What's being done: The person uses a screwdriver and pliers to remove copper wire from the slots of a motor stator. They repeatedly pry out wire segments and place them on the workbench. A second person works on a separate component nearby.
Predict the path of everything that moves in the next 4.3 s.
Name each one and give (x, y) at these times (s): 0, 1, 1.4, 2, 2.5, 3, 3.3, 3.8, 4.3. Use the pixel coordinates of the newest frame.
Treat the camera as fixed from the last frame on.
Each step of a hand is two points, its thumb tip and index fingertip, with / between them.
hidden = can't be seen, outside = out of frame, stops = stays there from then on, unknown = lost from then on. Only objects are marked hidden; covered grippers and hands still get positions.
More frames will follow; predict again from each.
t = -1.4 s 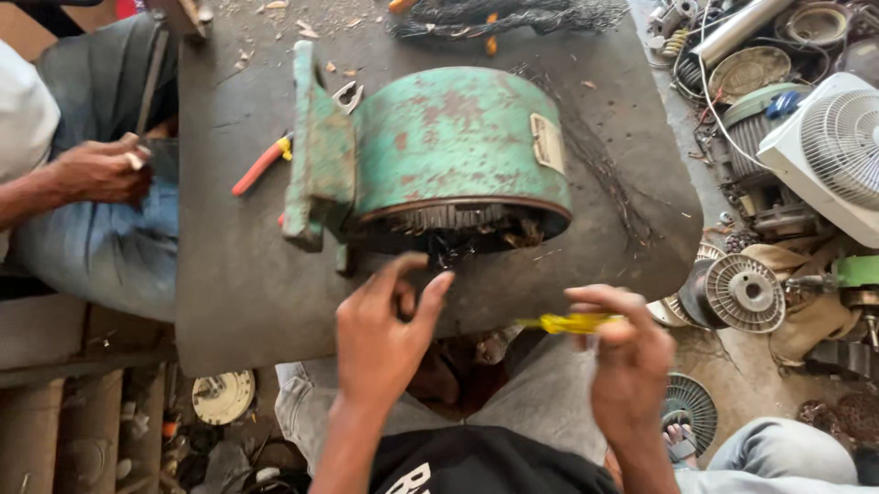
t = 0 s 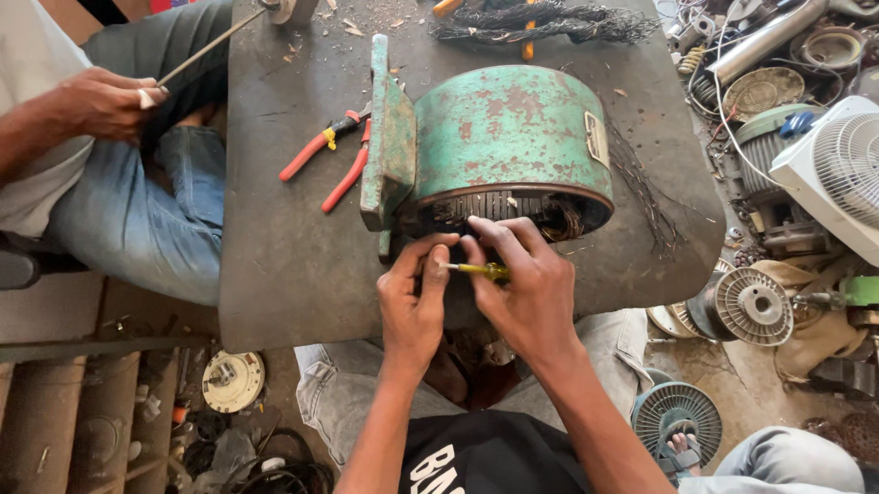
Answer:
small yellow screwdriver: (483, 270) (636, 447) (741, 473) (792, 473) (755, 479) (781, 463) (728, 464) (752, 431) (697, 233)
thin dark copper wire strand: hidden (492, 371) (507, 360) (544, 266) (476, 285) (591, 408) hidden hidden hidden
left hand: (442, 251)/(451, 242) (391, 333)/(418, 343) (371, 286)/(399, 301) (484, 287)/(526, 275) (528, 352)/(519, 332) (538, 438)/(497, 427) (509, 401)/(471, 402) (438, 341)/(418, 331) (399, 270)/(381, 294)
right hand: (473, 244)/(476, 217) (585, 410)/(586, 406) (689, 436)/(678, 434) (728, 428)/(713, 416) (696, 440)/(694, 430) (722, 396)/(716, 397) (688, 441)/(690, 391) (732, 374)/(731, 340) (700, 213)/(703, 203)

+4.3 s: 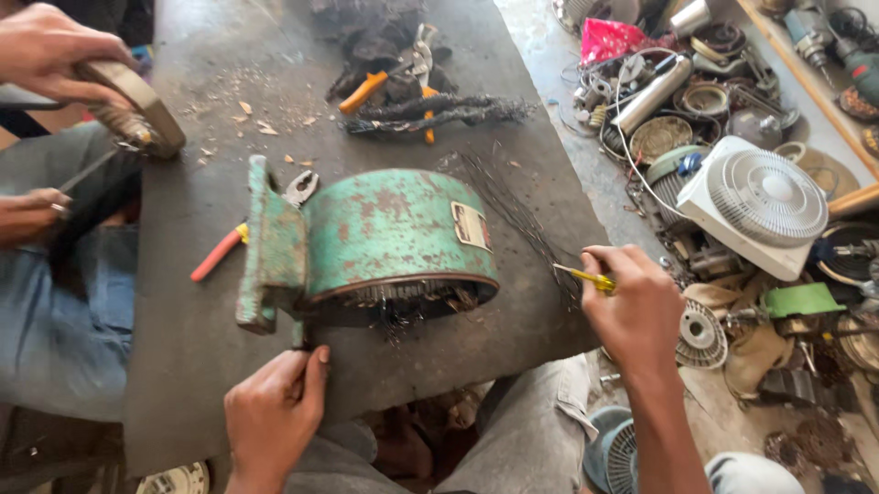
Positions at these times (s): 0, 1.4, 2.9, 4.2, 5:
small yellow screwdriver: (591, 277) (414, 383) (680, 422) (694, 418) (583, 266)
thin dark copper wire strand: hidden hidden (527, 427) (557, 349) hidden
left hand: (321, 350)/(306, 377) (380, 359)/(380, 358) (468, 467)/(470, 447) (276, 396)/(280, 386) (366, 438)/(367, 426)
right hand: (589, 259)/(590, 249) (408, 357)/(387, 339) (620, 378)/(597, 378) (663, 376)/(653, 348) (573, 259)/(583, 241)

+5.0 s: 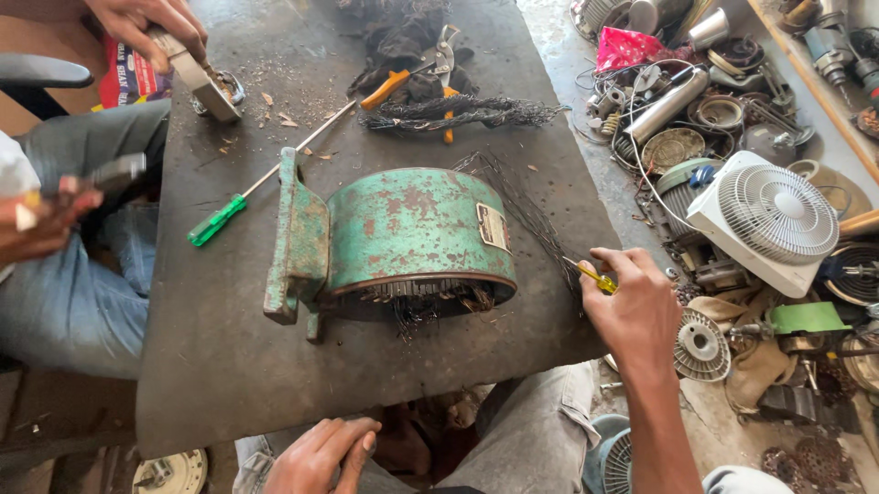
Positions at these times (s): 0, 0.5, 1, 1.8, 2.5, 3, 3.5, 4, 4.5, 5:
small yellow screwdriver: (595, 276) (523, 390) (438, 358) (443, 316) (439, 364) (423, 343) outside outside (581, 401) (611, 278)
thin dark copper wire strand: hidden hidden hidden hidden hidden hidden (419, 404) (470, 472) hidden hidden
left hand: (370, 436)/(370, 424) (391, 375)/(381, 349) (402, 332)/(389, 317) (402, 335)/(387, 317) (399, 345)/(389, 319) (394, 346)/(390, 317) (401, 366)/(405, 341) (406, 418)/(425, 417) (170, 386)/(198, 382) (361, 425)/(367, 417)
right hand: (585, 268)/(596, 252) (495, 340)/(496, 327) (415, 329)/(418, 305) (402, 325)/(402, 303) (396, 344)/(408, 324) (402, 339)/(416, 334) (434, 488)/(438, 475) outside/(524, 492) (656, 466)/(654, 441) (608, 285)/(608, 270)

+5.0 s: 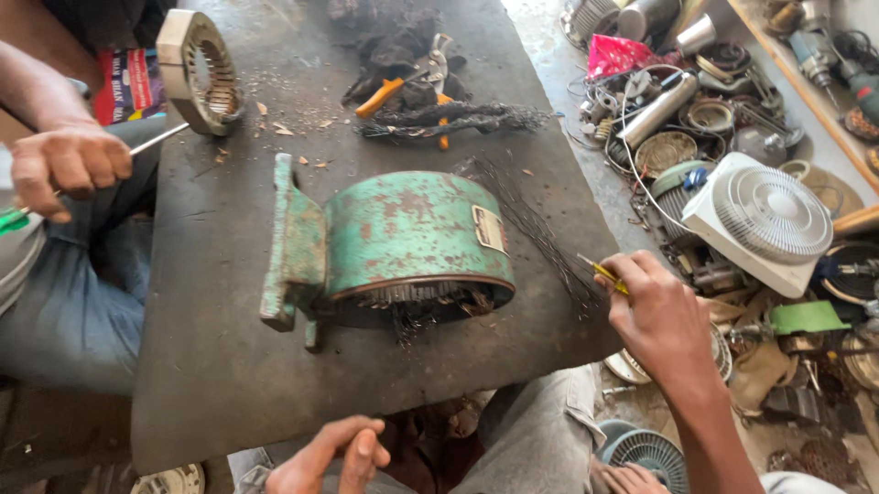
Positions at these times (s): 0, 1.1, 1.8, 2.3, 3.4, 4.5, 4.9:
small yellow screwdriver: (608, 276) (446, 330) (452, 337) (472, 363) (448, 328) (433, 321) (431, 309)
left hand: (364, 427)/(370, 419) (414, 331)/(395, 303) (408, 317)/(396, 309) (405, 300)/(406, 310) (409, 303)/(413, 308) (406, 329)/(413, 323) (400, 326)/(409, 329)
right hand: (606, 283)/(605, 268) (438, 329)/(438, 310) (470, 354)/(459, 337) (472, 367)/(463, 352) (434, 329)/(440, 314) (413, 312)/(422, 308) (416, 308)/(429, 311)

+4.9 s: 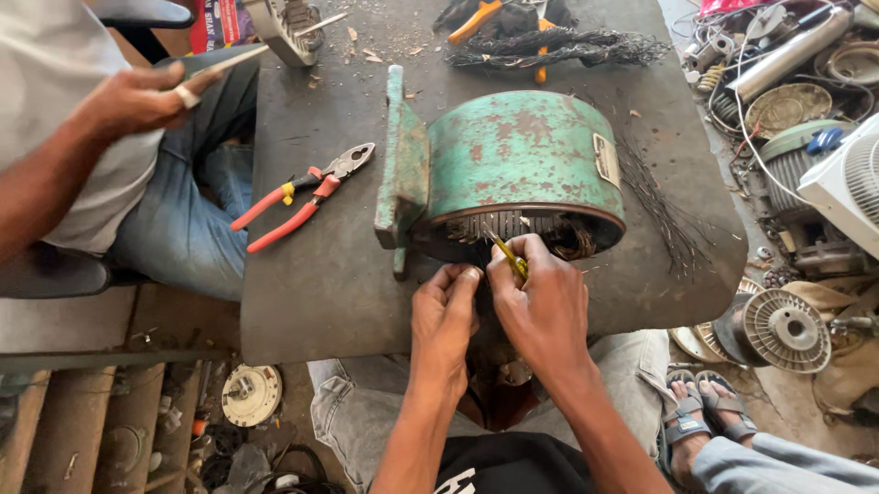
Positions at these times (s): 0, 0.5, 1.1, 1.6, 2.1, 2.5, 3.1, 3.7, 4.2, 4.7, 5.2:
small yellow screwdriver: (511, 257) (514, 370) hidden hidden (701, 254) (755, 266) (705, 291) (561, 350) (563, 372) (611, 490) (836, 409)
thin dark copper wire strand: hidden (483, 320) (493, 435) hidden hidden hidden hidden hidden hidden hidden hidden
left hand: (474, 272)/(482, 276) (463, 281)/(472, 289) (437, 349)/(451, 364) (145, 296)/(202, 320) (383, 338)/(398, 352) (388, 339)/(402, 352) (452, 310)/(448, 304) (492, 252)/(486, 270) (537, 395)/(526, 391) (481, 323)/(510, 340) (321, 324)/(378, 344)
right hand: (496, 254)/(507, 259) (489, 362)/(511, 372) (570, 477)/(581, 476) (802, 440)/(813, 429) (691, 259)/(706, 252) (734, 269)/(745, 260) (663, 276)/(679, 266) (549, 350)/(548, 333) (533, 369)/(519, 359) (589, 484)/(589, 475) (777, 381)/(779, 374)

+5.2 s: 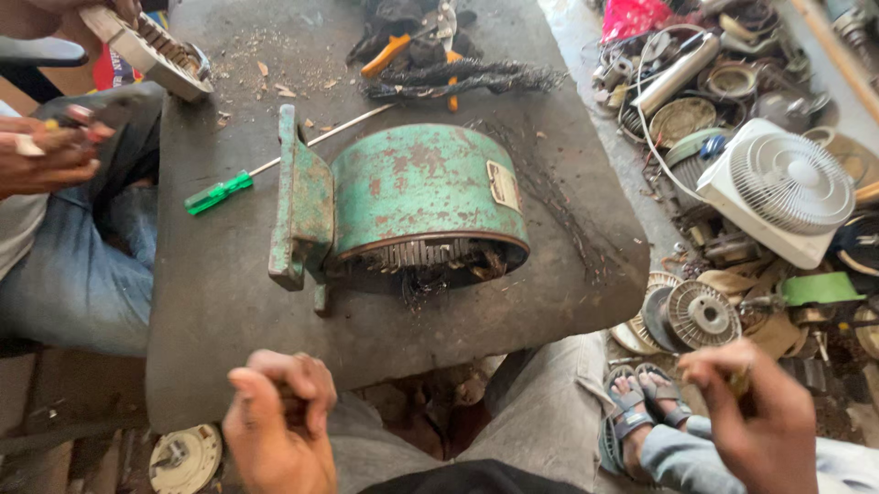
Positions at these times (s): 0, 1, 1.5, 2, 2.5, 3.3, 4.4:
small yellow screwdriver: (735, 381) (612, 227) (486, 372) (480, 365) (515, 401) (616, 228) (504, 363)
thin dark copper wire strand: hidden hidden hidden (435, 328) (468, 425) hidden hidden
left hand: (233, 373)/(304, 384) (358, 377)/(385, 405) (415, 291)/(401, 286) (404, 300)/(400, 320) (451, 439)/(446, 435) (373, 333)/(373, 336) (412, 264)/(403, 272)
right hand: (686, 363)/(688, 357) (593, 222)/(601, 210) (463, 367)/(465, 356) (461, 359)/(461, 344) (482, 407)/(483, 403) (599, 228)/(601, 215) (478, 352)/(480, 341)

